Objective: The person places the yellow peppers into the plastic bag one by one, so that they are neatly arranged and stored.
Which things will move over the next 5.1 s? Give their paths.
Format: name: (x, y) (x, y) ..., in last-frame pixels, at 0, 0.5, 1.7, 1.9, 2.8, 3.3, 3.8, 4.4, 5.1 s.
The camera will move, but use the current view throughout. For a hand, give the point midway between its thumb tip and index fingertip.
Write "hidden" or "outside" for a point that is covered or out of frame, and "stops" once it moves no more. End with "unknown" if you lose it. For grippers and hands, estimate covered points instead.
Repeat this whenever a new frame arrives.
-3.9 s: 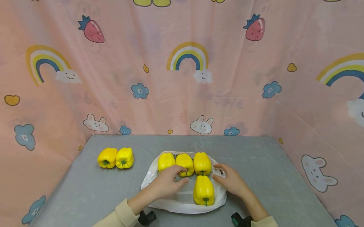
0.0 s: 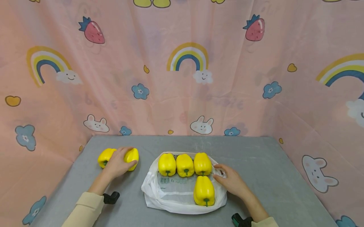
yellow bell pepper: (131, 159) (135, 158) (153, 162) (157, 164) (175, 177) (180, 185) (183, 189) stops
left hand: (141, 154) (145, 153) (163, 156) (167, 158) (185, 170) (190, 177) (192, 179) (189, 176) (173, 167)

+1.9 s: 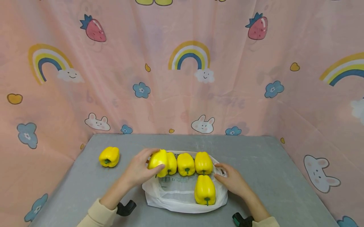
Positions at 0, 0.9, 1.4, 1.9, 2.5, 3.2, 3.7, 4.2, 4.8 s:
yellow bell pepper: (158, 163) (176, 176) (180, 184) (184, 187) stops
left hand: (168, 157) (186, 169) (191, 176) (193, 178) (190, 175) (174, 166) (160, 157) (145, 150) (127, 146)

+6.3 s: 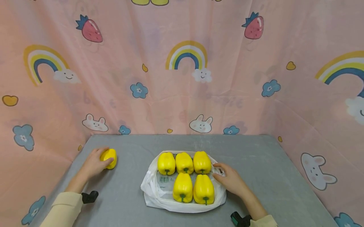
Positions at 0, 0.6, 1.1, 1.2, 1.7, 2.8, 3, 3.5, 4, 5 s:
yellow bell pepper: (108, 159) (108, 159) (117, 159) (118, 159) (127, 159) (140, 161) (142, 161) (152, 168) (159, 177) hidden
left hand: (118, 153) (118, 154) (126, 153) (128, 153) (137, 154) (149, 156) (152, 157) (162, 163) (169, 172) unknown

